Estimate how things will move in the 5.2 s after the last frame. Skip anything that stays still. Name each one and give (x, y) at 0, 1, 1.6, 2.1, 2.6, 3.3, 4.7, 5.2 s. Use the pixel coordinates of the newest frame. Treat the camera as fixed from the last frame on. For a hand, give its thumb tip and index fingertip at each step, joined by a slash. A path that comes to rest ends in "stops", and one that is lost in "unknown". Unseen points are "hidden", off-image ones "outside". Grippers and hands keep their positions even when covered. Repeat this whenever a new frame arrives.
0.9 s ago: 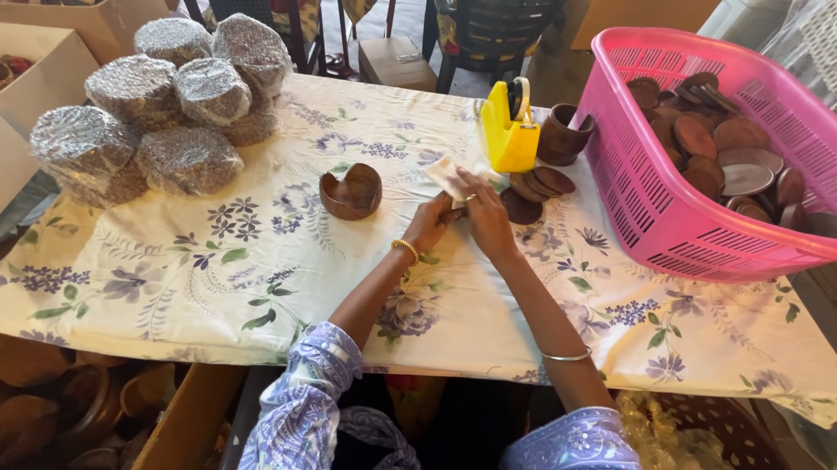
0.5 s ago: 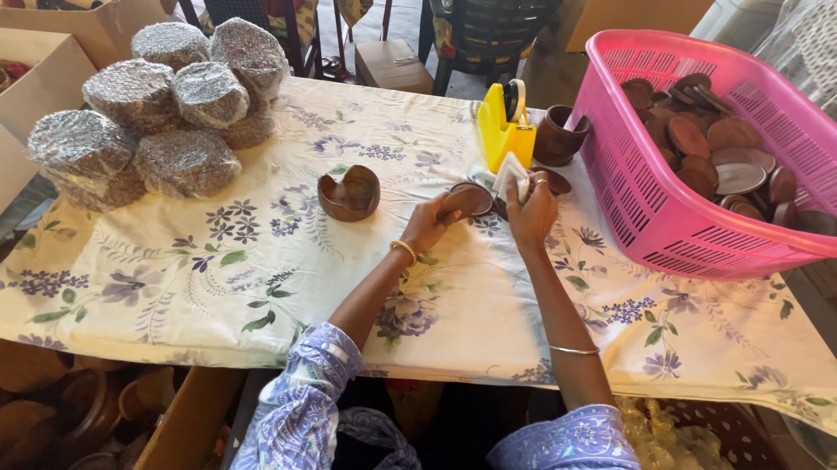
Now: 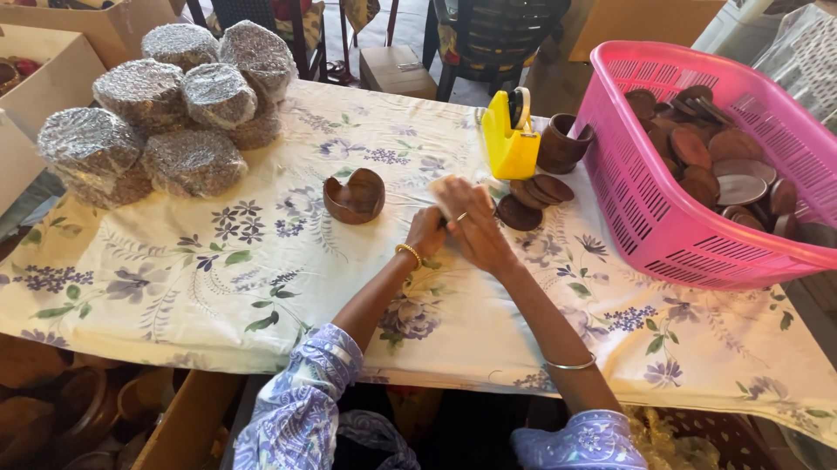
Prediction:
round dark wooden coaster: (464, 208) (452, 217) (449, 224) (445, 225) (461, 214) (449, 223) stops
small white cloth: (463, 195) (460, 200) (452, 204) (446, 206) (474, 201) (456, 194) (465, 202) (460, 207)
left hand: (446, 224)/(455, 217) (457, 218)/(452, 211) (459, 226)/(453, 229) (455, 225)/(451, 225) (464, 221)/(462, 213) (457, 227)/(456, 227) stops
right hand: (449, 219)/(441, 186) (469, 212)/(450, 186) (468, 212)/(446, 191) (465, 214)/(446, 192) (488, 212)/(482, 190) (462, 225)/(453, 189) (472, 220)/(454, 195) (475, 220)/(455, 197)

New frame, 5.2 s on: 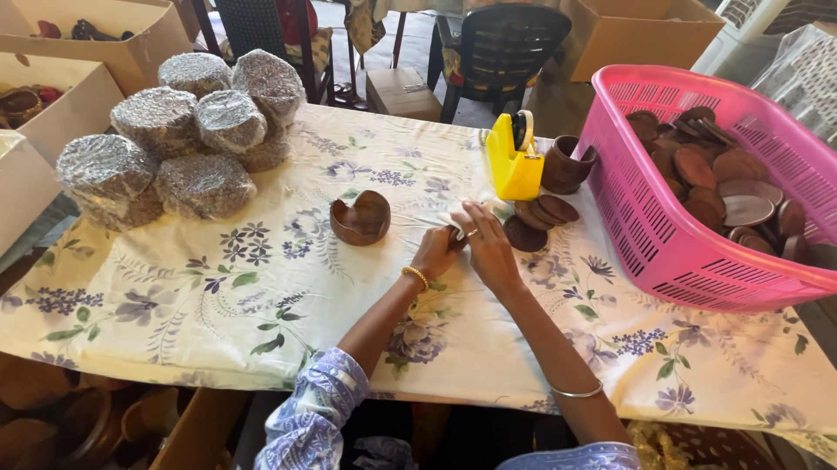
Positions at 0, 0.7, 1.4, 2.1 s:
round dark wooden coaster: (456, 238) (454, 236) (439, 225) (438, 219)
small white cloth: (463, 221) (464, 219) (443, 201) (435, 206)
left hand: (464, 241)/(460, 242) (459, 238)/(459, 235) (422, 197)/(454, 199) (421, 192)/(453, 190)
right hand: (477, 233)/(458, 212) (475, 236)/(455, 211) (433, 234)/(438, 195) (427, 229)/(427, 192)

